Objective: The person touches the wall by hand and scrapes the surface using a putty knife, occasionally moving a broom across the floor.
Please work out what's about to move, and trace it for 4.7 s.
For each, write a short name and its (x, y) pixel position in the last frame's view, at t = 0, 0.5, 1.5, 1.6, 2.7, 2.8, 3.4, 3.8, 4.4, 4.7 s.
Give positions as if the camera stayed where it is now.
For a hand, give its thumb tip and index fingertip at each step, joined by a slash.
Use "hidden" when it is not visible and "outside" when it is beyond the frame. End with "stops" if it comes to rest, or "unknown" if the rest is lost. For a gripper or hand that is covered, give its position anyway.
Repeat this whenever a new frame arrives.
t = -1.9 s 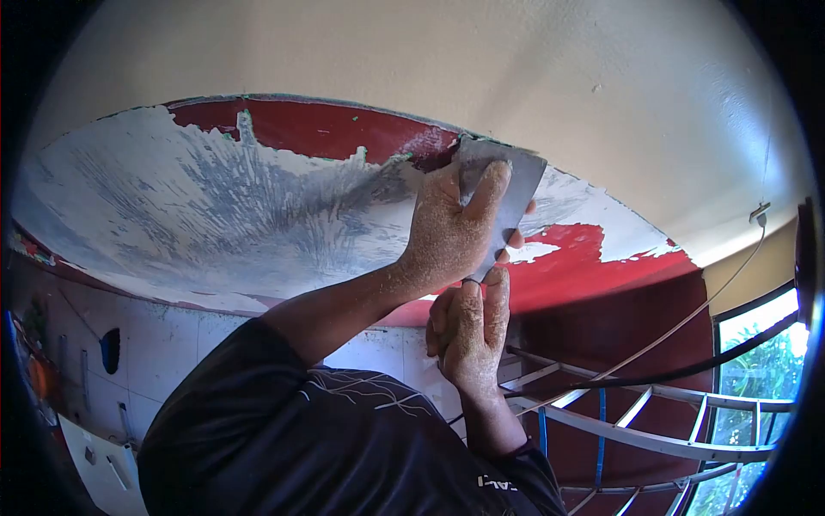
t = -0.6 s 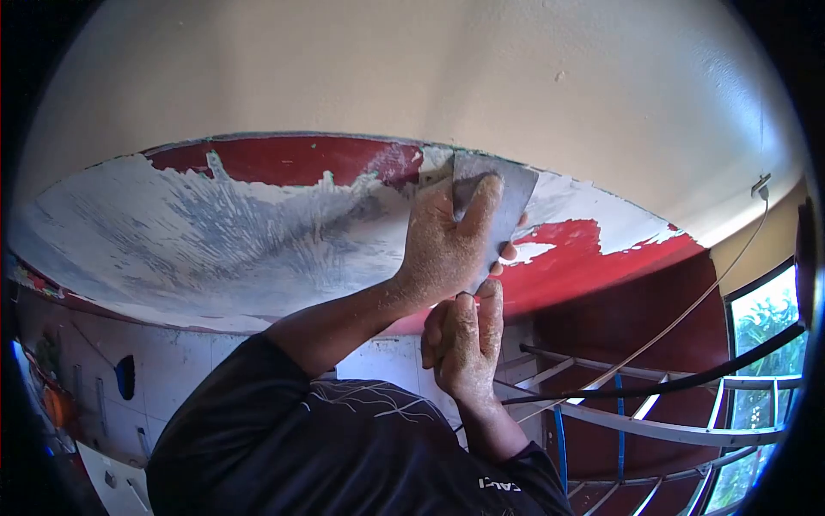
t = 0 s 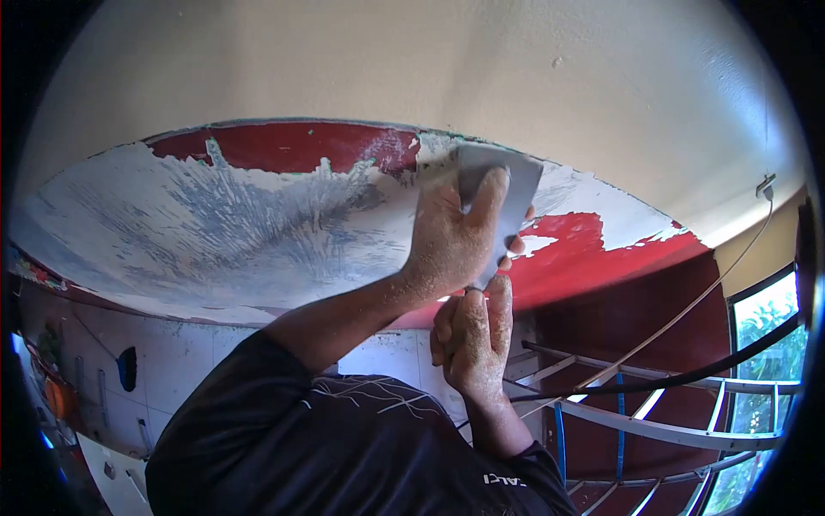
metal putty knife: (499, 227) (507, 230) (513, 226) (508, 224) (495, 220) (496, 221) (492, 222) (491, 221) (479, 215) (474, 215)
left hand: (508, 169)/(514, 185) (518, 169)/(527, 187) (521, 171)/(530, 186) (520, 169)/(528, 184) (506, 164)/(516, 176) (507, 165)/(517, 177) (506, 164)/(514, 176) (497, 161)/(511, 175) (486, 156)/(500, 167) (478, 158)/(494, 166)
right hand: (475, 290)/(468, 278) (481, 290)/(476, 283) (483, 290)/(480, 276) (483, 289)/(482, 269) (475, 291)/(472, 266) (475, 292)/(472, 274) (470, 293)/(479, 256) (470, 291)/(484, 252) (458, 290)/(468, 248) (457, 291)/(470, 247)

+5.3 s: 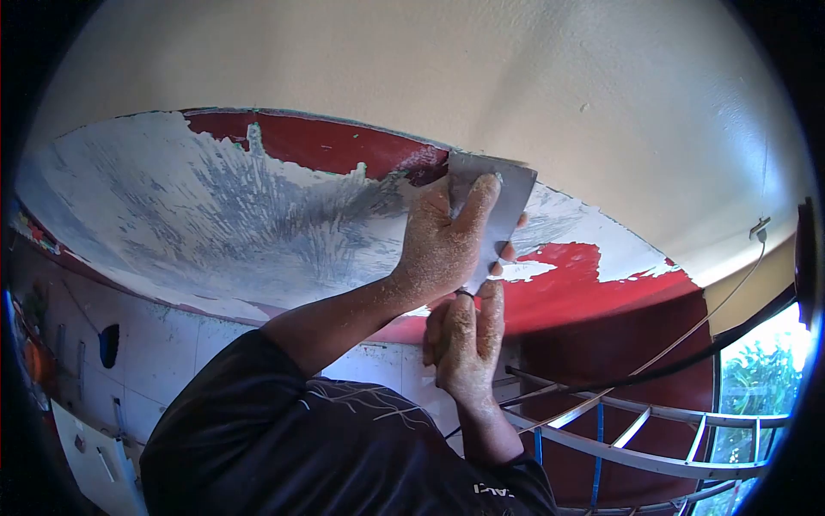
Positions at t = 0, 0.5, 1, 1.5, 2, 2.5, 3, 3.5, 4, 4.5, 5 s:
metal putty knife: (487, 233) (535, 268) (341, 178) (337, 317) (308, 434) (346, 415) (249, 392) (277, 352) (494, 315) (481, 274) (483, 265)
left hand: (499, 180)/(510, 194) (523, 272)/(513, 275) (357, 353)/(359, 344) (293, 338)/(299, 329) (263, 392)/(276, 407) (277, 399)/(267, 402) (235, 406)/(239, 397) (263, 345)/(283, 346) (499, 274)/(504, 284) (475, 217)/(486, 222) (481, 204)/(483, 228)
right hand: (461, 300)/(474, 266) (531, 310)/(521, 302) (389, 245)/(406, 238) (327, 360)/(340, 341) (326, 457)/(320, 447) (346, 442)/(348, 443) (252, 419)/(255, 412) (282, 389)/(290, 361) (480, 345)/(476, 326) (472, 322)/(465, 305) (466, 309)/(461, 295)

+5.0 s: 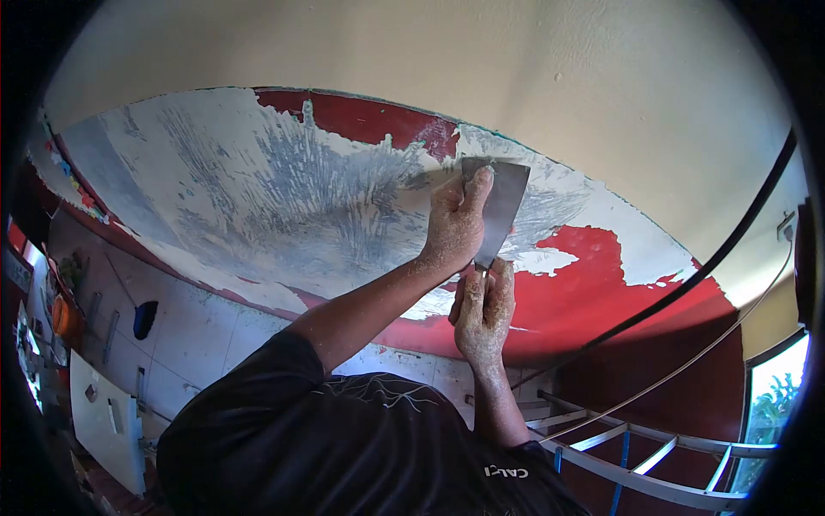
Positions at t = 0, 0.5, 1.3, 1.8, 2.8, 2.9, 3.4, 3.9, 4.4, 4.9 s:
metal putty knife: (492, 228) (492, 229) (474, 237) (483, 223) (483, 215) (483, 208) (482, 220) (480, 213) stops
left hand: (486, 170)/(492, 195) (485, 170)/(494, 192) (466, 184)/(473, 208) (475, 172)/(482, 193) (475, 159)/(485, 180) (474, 157)/(484, 180) (478, 170)/(485, 187) (478, 165)/(483, 182) (479, 159)/(484, 172) (480, 155)/(482, 175)
right hand: (476, 271)/(474, 261) (476, 270)/(475, 263) (463, 281)/(455, 269) (474, 271)/(463, 267) (471, 262)/(462, 262) (471, 261)/(461, 264) (466, 268)/(460, 263) (464, 262)/(457, 262) (458, 255)/(452, 262) (459, 255)/(454, 251)

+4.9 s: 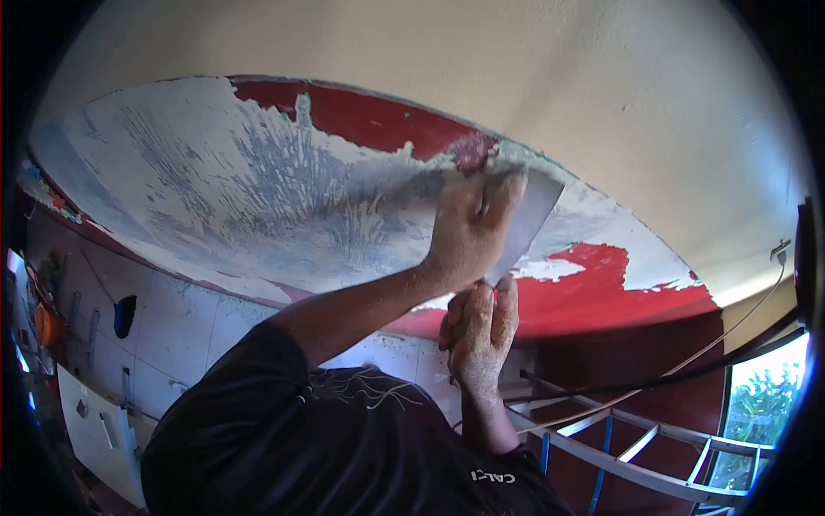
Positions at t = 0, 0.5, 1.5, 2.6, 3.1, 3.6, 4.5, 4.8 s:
metal putty knife: (513, 237) (514, 242) (518, 235) (518, 227) (514, 227) (493, 256) (421, 367) (407, 374)
left hand: (520, 178)/(516, 199) (522, 186)/(519, 202) (527, 176)/(524, 192) (522, 164)/(522, 192) (522, 165)/(508, 198) (496, 215)/(480, 244) (435, 357)/(417, 357) (370, 347)/(355, 353)
right hand: (486, 288)/(477, 280) (487, 292)/(479, 291) (488, 289)/(480, 290) (485, 282)/(480, 286) (482, 285)/(474, 276) (461, 312)/(461, 309) (427, 386)/(427, 367) (423, 391)/(420, 380)

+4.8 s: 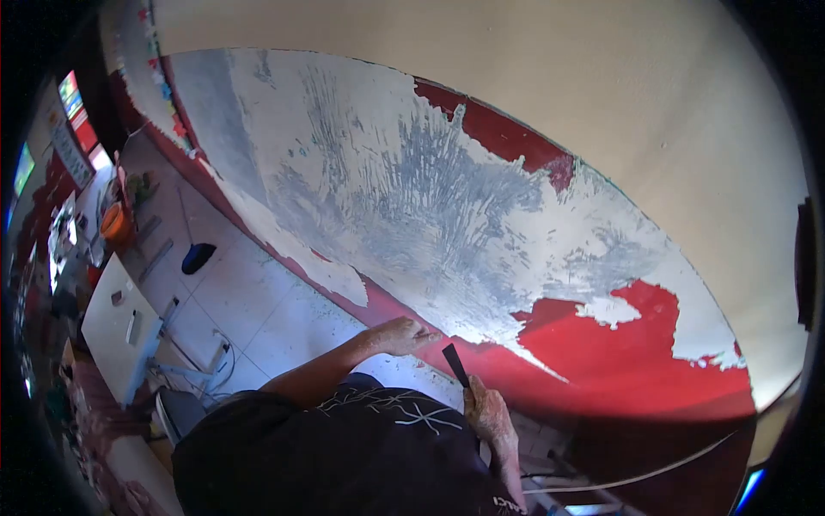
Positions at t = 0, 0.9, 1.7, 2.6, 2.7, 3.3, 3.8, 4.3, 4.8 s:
metal putty knife: (460, 372) (325, 339) (308, 333) (361, 324) (366, 308) (545, 260) (561, 255) (562, 255) (566, 250)
left hand: (438, 338)/(420, 343) (323, 301)/(332, 328) (306, 302)/(314, 313) (352, 303)/(366, 312) (371, 288)/(390, 304) (558, 217)/(570, 229) (568, 225)/(575, 247) (571, 225)/(576, 252) (573, 220)/(578, 247)
right hand: (469, 392)/(469, 382) (326, 357)/(332, 349) (302, 355)/(318, 310) (346, 338)/(344, 332) (359, 321)/(354, 319) (531, 298)/(526, 279) (533, 292)/(556, 275) (532, 294)/(558, 283) (535, 289)/(565, 281)

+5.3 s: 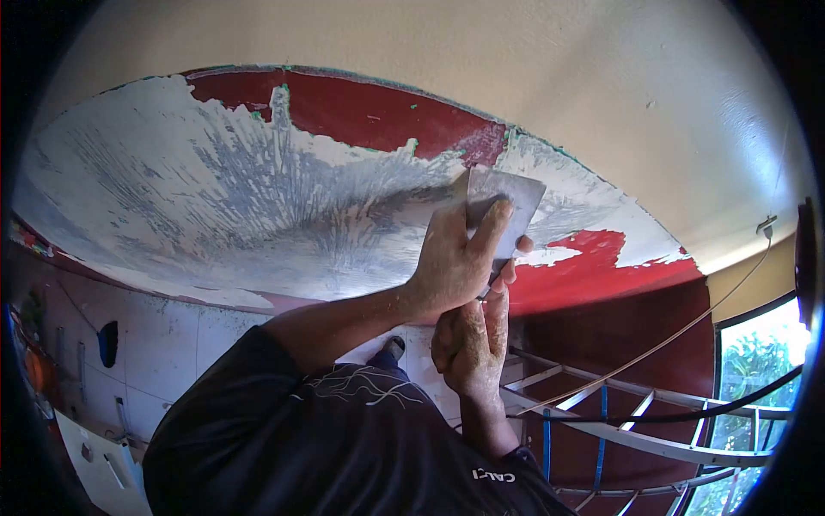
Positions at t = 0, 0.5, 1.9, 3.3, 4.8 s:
metal putty knife: (500, 236) (493, 246) (494, 235) (506, 302) (518, 243)
left hand: (512, 205)/(518, 227) (504, 207)/(512, 239) (511, 201)/(513, 235) (471, 222)/(484, 220) (533, 188)/(542, 198)
right hand: (472, 302)/(502, 263) (465, 309)/(501, 267) (462, 302)/(497, 263) (501, 340)/(490, 325) (498, 305)/(492, 286)

